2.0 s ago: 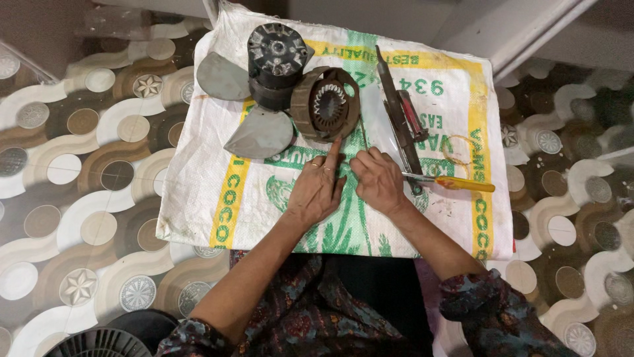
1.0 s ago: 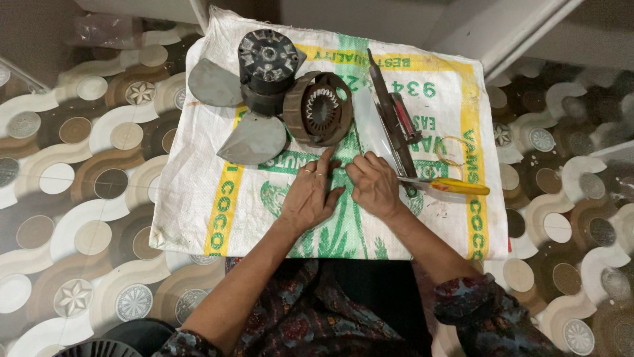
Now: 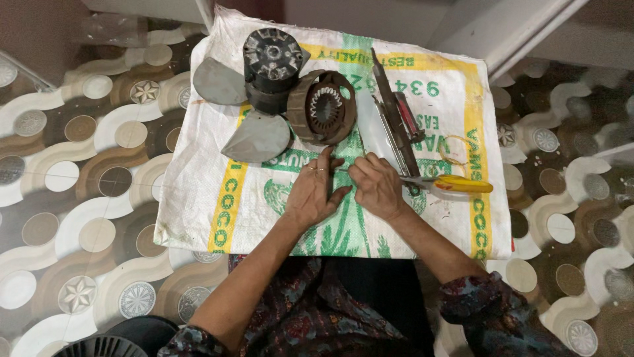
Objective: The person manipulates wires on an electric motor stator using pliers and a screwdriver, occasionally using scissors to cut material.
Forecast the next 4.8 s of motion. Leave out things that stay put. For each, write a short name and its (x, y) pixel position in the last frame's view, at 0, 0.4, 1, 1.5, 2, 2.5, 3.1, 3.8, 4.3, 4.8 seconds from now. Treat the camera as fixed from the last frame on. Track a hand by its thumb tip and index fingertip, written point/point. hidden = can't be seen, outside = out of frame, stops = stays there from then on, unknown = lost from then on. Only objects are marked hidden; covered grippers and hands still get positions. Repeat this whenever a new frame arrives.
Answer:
yellow-handled scissors: (434, 181) (439, 169) (430, 149) stops
small white insulation paper piece: hidden (331, 167) (323, 163) (330, 160) (348, 158) (349, 156) (354, 160) (352, 158) (359, 167) (352, 158)
left hand: (347, 190)/(330, 146) (331, 184)/(323, 145) (322, 170)/(319, 152) (332, 163)/(329, 150) (347, 158)/(349, 157) (348, 155)/(351, 155) (354, 160)/(350, 163) (344, 170)/(343, 161) (356, 167)/(353, 161) (348, 151)/(352, 154)
right hand: (363, 178)/(357, 177) (369, 167)/(363, 169) (342, 170)/(342, 163) (341, 169)/(348, 158) (353, 160)/(349, 152) (355, 157)/(353, 153) (355, 161)/(352, 158) (355, 161)/(354, 159) (356, 154)/(356, 157) (355, 157)/(356, 153)

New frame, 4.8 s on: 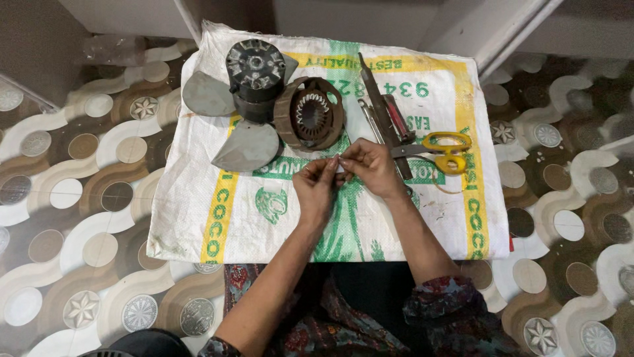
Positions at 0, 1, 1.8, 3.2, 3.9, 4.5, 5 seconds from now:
yellow-handled scissors: (419, 150) (419, 150) (419, 150) (419, 150) (414, 144) (425, 164) (429, 188)
left hand: (335, 158)/(340, 160) (342, 159)/(337, 161) (346, 150)/(343, 148) (329, 202)/(330, 178) (324, 194)/(323, 174) (325, 196)/(329, 172) (326, 190)/(333, 166)
right hand: (343, 164)/(344, 159) (348, 164)/(348, 163) (351, 162)/(350, 160) (335, 173)/(339, 174) (356, 158)/(349, 156) (350, 166)/(344, 164) (354, 162)/(351, 159)

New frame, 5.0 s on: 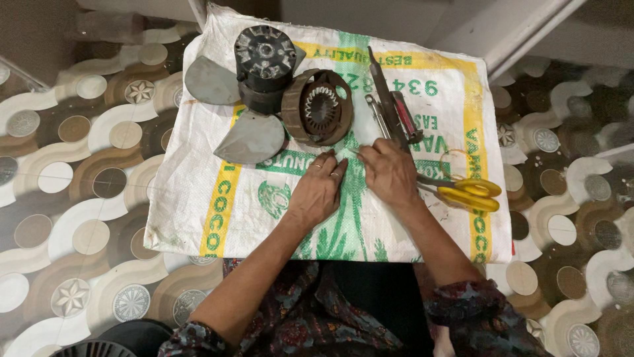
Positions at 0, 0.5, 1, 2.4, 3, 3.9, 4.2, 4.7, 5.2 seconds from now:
yellow-handled scissors: (441, 185) (435, 177) (434, 176) (430, 184) (434, 178) (436, 174) (427, 153) (429, 147) (429, 147)
left hand: (335, 183)/(343, 159) (336, 183)/(341, 161) (337, 182)/(342, 162) (337, 184)/(341, 165) (330, 175)/(330, 128) (330, 175)/(326, 132) (327, 170)/(329, 131) (332, 174)/(334, 140) (340, 153)/(338, 145)
right hand: (364, 156)/(361, 153) (365, 162)/(358, 161) (365, 162)/(359, 161) (360, 155)/(358, 156) (360, 160)/(360, 164) (360, 162)/(361, 166) (357, 176)/(359, 170) (347, 163)/(345, 161) (347, 148)/(341, 145)

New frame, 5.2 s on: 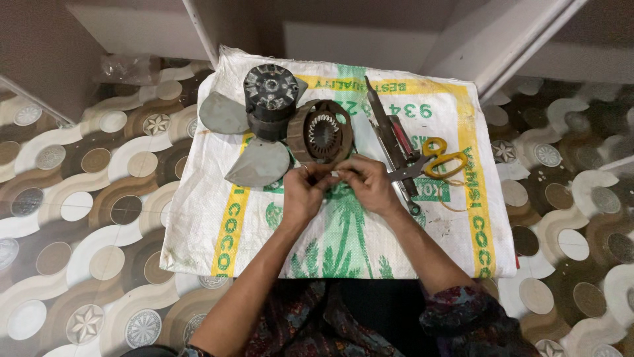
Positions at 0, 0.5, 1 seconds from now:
left hand: (334, 178)/(332, 170) (331, 170)/(330, 166) (326, 168)/(331, 164)

